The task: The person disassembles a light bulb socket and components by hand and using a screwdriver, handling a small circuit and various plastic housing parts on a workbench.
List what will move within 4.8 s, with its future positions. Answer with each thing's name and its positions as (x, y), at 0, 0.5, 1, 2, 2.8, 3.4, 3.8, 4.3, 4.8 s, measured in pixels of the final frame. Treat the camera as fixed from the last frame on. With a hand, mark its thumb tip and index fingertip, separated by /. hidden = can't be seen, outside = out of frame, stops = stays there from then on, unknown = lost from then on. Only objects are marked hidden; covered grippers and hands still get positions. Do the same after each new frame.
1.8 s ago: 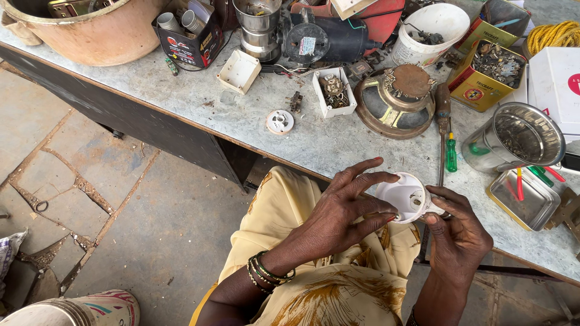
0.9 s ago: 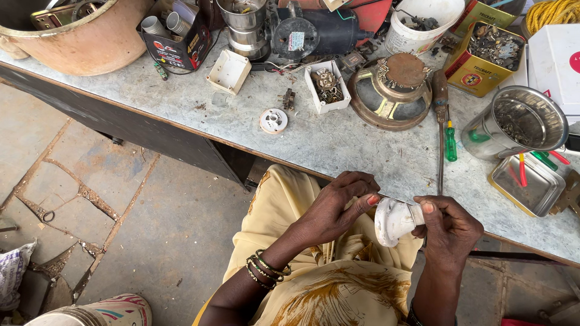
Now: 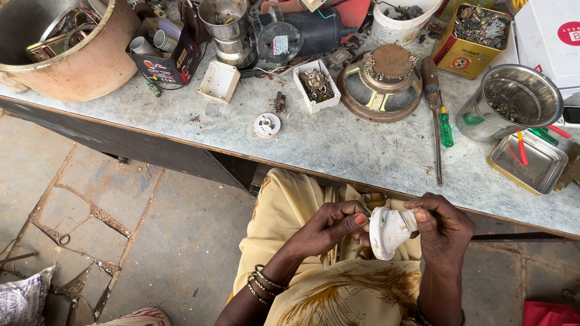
white plastic bulb holder housing: (390, 231) (384, 223) (382, 238) (375, 209) (350, 216) (349, 188) (356, 192) (368, 195) (355, 190)
left hand: (364, 218)/(366, 232) (359, 213)/(354, 230) (361, 217)/(353, 241) (363, 198)/(371, 217) (339, 204)/(344, 216) (329, 193)/(337, 203) (336, 205)/(341, 206) (339, 206)/(355, 194) (343, 208)/(352, 182)
right hand: (419, 210)/(416, 203) (395, 229)/(408, 210) (399, 231)/(412, 216) (379, 214)/(383, 203) (349, 132)/(350, 128) (384, 175)/(372, 176) (372, 199)/(375, 174) (390, 184)/(391, 178) (391, 197)/(380, 177)

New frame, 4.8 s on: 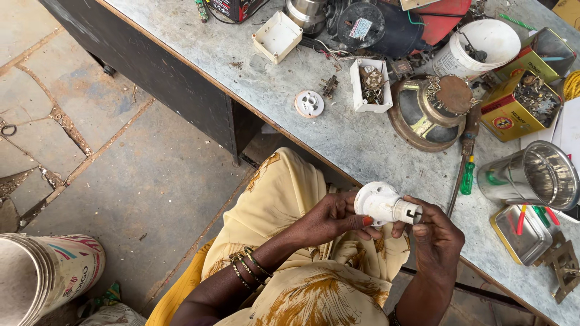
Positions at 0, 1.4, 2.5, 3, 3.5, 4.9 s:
white plastic bulb holder housing: (382, 205) (405, 235) (382, 208) (320, 188) (341, 196) (345, 254)
small green-handled screwdriver: (469, 173) (469, 173) (469, 173) (469, 173) (477, 179) (373, 285)
left hand: (368, 218)/(380, 195) (399, 274)/(413, 202) (384, 247)/(387, 181) (298, 178)/(323, 184) (316, 186)/(349, 182) (343, 240)/(358, 245)
right hand: (422, 227)/(408, 200) (419, 241)/(419, 217) (467, 190)/(468, 183) (477, 180)/(474, 174) (473, 193)/(489, 182) (385, 320)/(360, 287)

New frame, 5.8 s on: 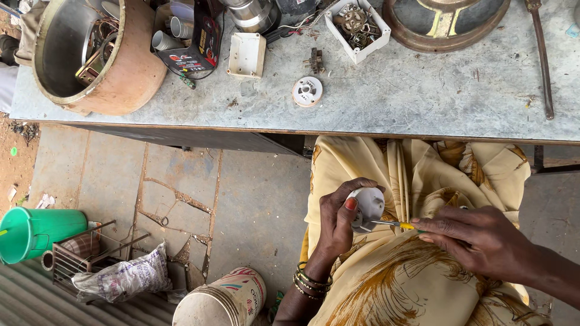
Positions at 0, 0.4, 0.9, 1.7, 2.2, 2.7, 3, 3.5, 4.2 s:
white plastic bulb holder housing: (366, 208) (374, 204) (369, 189) (430, 65) (397, 83) (399, 87) (396, 82) (391, 90) (413, 99)
small green-handled screwdriver: (421, 228) (405, 231) (474, 193) (531, 85) (457, 118) (444, 115) (441, 113) (450, 110) (449, 106)
left hand: (356, 199)/(375, 185) (336, 189)/(367, 180) (343, 172)/(373, 165) (440, 79)/(431, 39) (375, 66)/(385, 82) (381, 68)/(386, 94) (378, 67)/(379, 79) (371, 75)/(379, 93) (411, 83)/(406, 92)
right hand: (433, 244)/(413, 222) (417, 243)/(407, 224) (471, 203)/(462, 172) (502, 99)/(507, 82) (432, 125)/(428, 105) (432, 122)/(428, 104) (427, 123)/(424, 103) (435, 121)/(429, 105) (433, 119)/(427, 112)

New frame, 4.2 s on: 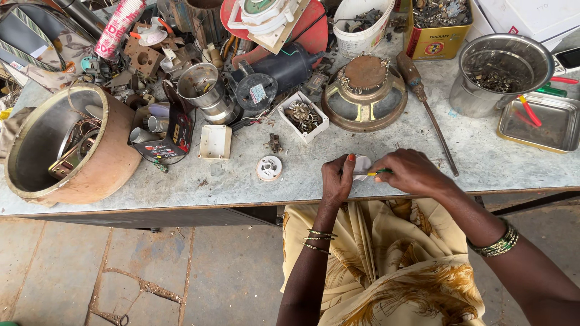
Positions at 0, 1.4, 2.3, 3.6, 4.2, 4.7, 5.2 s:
white plastic bulb holder housing: (360, 167) (328, 147) (341, 159) (305, 150) (228, 171) stops
small white socket core with metal pins: hidden hidden hidden (383, 141) (404, 133) (409, 125) (408, 129)
small green-handled screwdriver: (380, 172) (356, 168) (359, 164) (404, 137) (426, 135) (430, 128) (431, 130)
left hand: (355, 155)/(354, 162) (314, 146)/(331, 143) (324, 149)/(344, 146) (307, 147)/(303, 136) (256, 147)/(225, 145) (374, 136)/(360, 118) (241, 151)/(225, 140)
right hand: (379, 181)/(374, 176) (357, 175)/(352, 161) (350, 178)/(353, 159) (385, 138)/(389, 140) (407, 130)/(412, 128) (416, 124)/(414, 117) (420, 121)/(417, 124)

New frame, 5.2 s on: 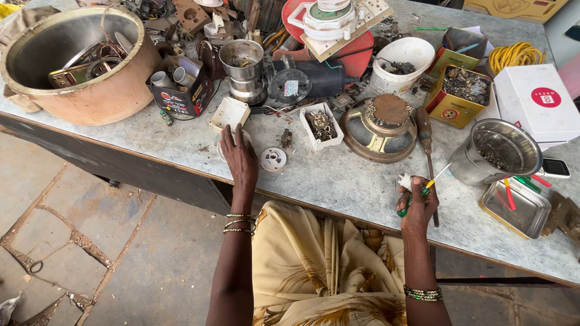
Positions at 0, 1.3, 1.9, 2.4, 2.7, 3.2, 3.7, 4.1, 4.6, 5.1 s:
small white socket core with metal pins: (405, 181) (362, 171) (356, 167) (375, 175) (384, 180) (361, 180) (357, 180) (364, 177) (368, 179) (368, 180)
small green-handled screwdriver: (424, 190) (420, 192) (406, 198) (412, 202) (410, 202) (402, 192) (404, 185) stops
large wooden-handled screwdriver: (428, 152) (428, 152) (428, 152) (428, 152) (428, 152) (428, 152) (428, 152) (437, 153) (441, 195) (438, 197)
left hand: (250, 141)/(240, 124) (357, 167)/(364, 164) (346, 159)/(367, 167) (364, 172)/(372, 167) (383, 191)/(373, 172) (370, 188)/(357, 176) (358, 190)/(353, 172) (366, 186)/(357, 170) (368, 188)/(360, 172) (368, 189)/(360, 176)
right hand: (418, 179)/(414, 180) (401, 186)/(410, 172) (395, 198)/(409, 181) (406, 197)/(412, 186) (399, 194)/(406, 188) (395, 198)/(403, 191) (430, 207)/(421, 187) (445, 194)/(451, 191) (445, 242)/(442, 238) (438, 246)/(441, 227)

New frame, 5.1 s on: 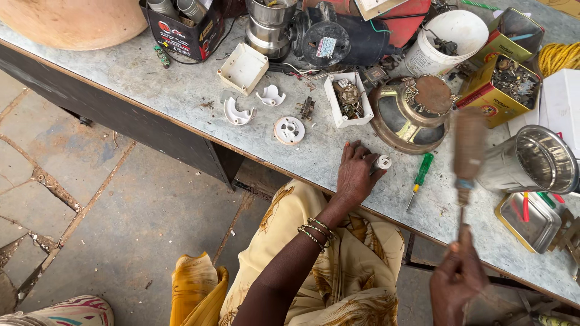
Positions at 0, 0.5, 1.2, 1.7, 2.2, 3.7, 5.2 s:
small white socket core with metal pins: (383, 162) (384, 164) (415, 167) (415, 167) (415, 167) (399, 156) (398, 159)
large wooden-handled screwdriver: (464, 195) (409, 186) (455, 182) (460, 193) (459, 195) (457, 160) (457, 160)
left hand: (383, 172)/(378, 157) (384, 171)/(378, 157) (379, 174)/(377, 164) (401, 162)/(404, 147) (396, 156)/(402, 149) (385, 151)/(395, 142) (390, 154)/(393, 160)
right hand: (450, 243)/(458, 225) (437, 241)/(436, 223) (446, 231)/(458, 217) (445, 236)/(444, 228) (446, 237)/(442, 228) (401, 160)/(396, 163) (409, 159)/(397, 169)

